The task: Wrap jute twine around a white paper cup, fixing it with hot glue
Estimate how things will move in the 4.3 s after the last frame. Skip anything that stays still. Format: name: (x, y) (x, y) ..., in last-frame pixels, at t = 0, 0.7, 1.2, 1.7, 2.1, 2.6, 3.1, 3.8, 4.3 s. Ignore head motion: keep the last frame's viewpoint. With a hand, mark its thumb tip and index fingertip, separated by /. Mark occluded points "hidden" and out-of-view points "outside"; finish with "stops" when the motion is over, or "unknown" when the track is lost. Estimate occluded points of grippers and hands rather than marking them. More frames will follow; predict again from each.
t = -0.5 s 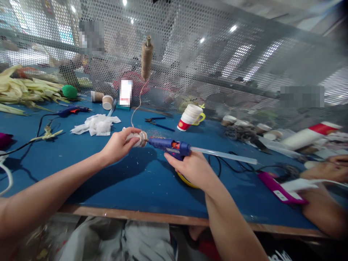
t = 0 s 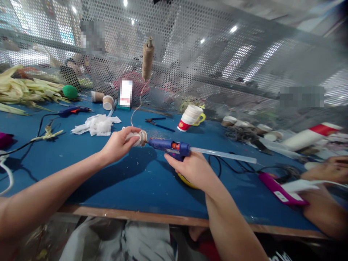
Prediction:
white paper cup with twine wrap: (136, 138) (138, 139) (139, 138) (141, 139) (144, 144) (145, 150) (144, 153) stops
blue hot glue gun: (172, 147) (174, 141) (179, 134) (177, 131) (172, 135) hidden hidden hidden hidden
jute twine strand: (136, 111) (136, 111) (136, 111) (136, 111) (136, 111) (161, 109) (164, 112) (159, 114) (158, 114)
left hand: (137, 137)/(139, 132) (140, 145)/(145, 136) (141, 146)/(146, 139) (142, 145)/(147, 137) (145, 152)/(152, 145) (146, 150)/(151, 139) (148, 148)/(150, 139) (149, 153)/(151, 148) (147, 155)/(150, 151)
right hand: (168, 154)/(171, 162) (170, 152)/(169, 158) (170, 143)/(174, 148) (175, 133)/(177, 139) (167, 131)/(169, 137) (160, 127)/(160, 130) (161, 128)/(161, 132) (156, 131)/(158, 135) (155, 133)/(156, 138)

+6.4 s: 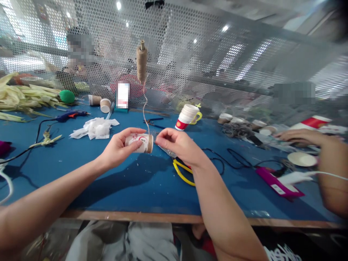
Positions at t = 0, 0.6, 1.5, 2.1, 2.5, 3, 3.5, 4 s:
white paper cup with twine wrap: (139, 143) (146, 148) (154, 168) (150, 155) (149, 155) (147, 155) (147, 153) (145, 146)
jute twine strand: (144, 112) (151, 111) (148, 114) (159, 113) (157, 114) (142, 112) (147, 111) (147, 111)
left hand: (144, 142)/(145, 134) (146, 152)/(152, 146) (152, 168)/(159, 160) (149, 157)/(154, 150) (150, 157)/(155, 150) (151, 157)/(157, 146) (149, 155)/(153, 148) (145, 155)/(151, 145)
right hand: (154, 141)/(156, 142) (151, 105)/(150, 111) (143, 159)/(144, 159) (160, 132)/(153, 144) (163, 130)/(155, 141) (157, 132)/(142, 141) (168, 124)/(158, 131) (175, 144)/(175, 143)

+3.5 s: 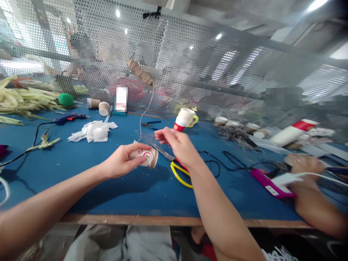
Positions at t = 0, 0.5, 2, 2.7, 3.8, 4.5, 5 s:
white paper cup with twine wrap: (144, 155) (143, 149) (136, 140) stops
blue hot glue gun: (170, 140) (170, 140) (176, 142) stops
left hand: (146, 158)/(151, 151) (142, 157)/(148, 147) (138, 149)/(144, 143) (137, 149)/(143, 142) stops
right hand: (164, 127)/(156, 134) (172, 147)/(172, 146) (167, 151)/(174, 160) (169, 152)/(174, 159) (169, 153)/(170, 155) stops

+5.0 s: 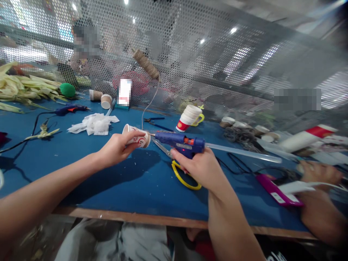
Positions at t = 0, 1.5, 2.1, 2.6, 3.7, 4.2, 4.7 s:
blue hot glue gun: (182, 142) (179, 144) (179, 145) (178, 145) (178, 146) (177, 147) (180, 144)
right hand: (172, 150)/(173, 155) (171, 151)/(170, 151) (171, 152)/(169, 152) (172, 153)/(169, 153) (173, 153)/(170, 156) (171, 155)/(176, 164) (173, 152)/(172, 155)

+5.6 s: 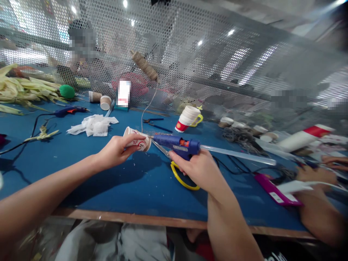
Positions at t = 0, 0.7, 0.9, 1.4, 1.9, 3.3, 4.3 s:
white paper cup with twine wrap: (138, 140) (135, 137) (135, 137) (139, 138) (142, 140) (147, 153) (147, 151)
blue hot glue gun: (178, 144) (176, 147) (177, 147) (183, 134) (178, 133) hidden hidden
jute twine strand: (146, 109) (146, 109) (146, 109) (146, 109) (146, 109) (154, 111) (152, 109)
left hand: (139, 147)/(145, 139) (137, 143)/(141, 136) (137, 143)/(142, 135) (139, 148)/(146, 141) (141, 152)/(148, 146) (146, 159)/(152, 144) (144, 159)/(152, 146)
right hand: (171, 152)/(171, 154) (170, 156)/(173, 163) (170, 154)/(170, 158) (173, 142)/(177, 150) (171, 135)/(175, 140) (165, 130)/(165, 132) (157, 136)/(159, 138)

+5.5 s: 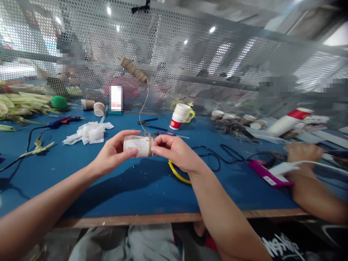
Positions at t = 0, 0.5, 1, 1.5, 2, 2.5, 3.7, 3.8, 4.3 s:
white paper cup with twine wrap: (138, 146) (136, 148) (138, 150) (142, 156) (142, 159) (136, 150) (136, 147) (135, 146) (131, 148)
blue hot glue gun: (166, 134) (166, 134) (166, 134) (166, 134) (166, 134) (166, 134) (170, 129) (175, 121) (164, 139)
left hand: (138, 152)/(139, 135) (139, 151)/(142, 141) (139, 154)/(145, 145) (142, 161)/(149, 154) (141, 163)/(149, 155) (138, 153)/(144, 149) (134, 149)/(139, 142) (133, 148)/(139, 141) (131, 148)/(135, 145)
right hand: (151, 149)/(154, 150) (145, 150)/(151, 151) (149, 138)/(146, 142) (141, 144)/(142, 144) (138, 145)/(139, 146) (169, 131)/(169, 135) (173, 138)/(172, 136) (173, 133)/(173, 132) (159, 150)/(161, 152)

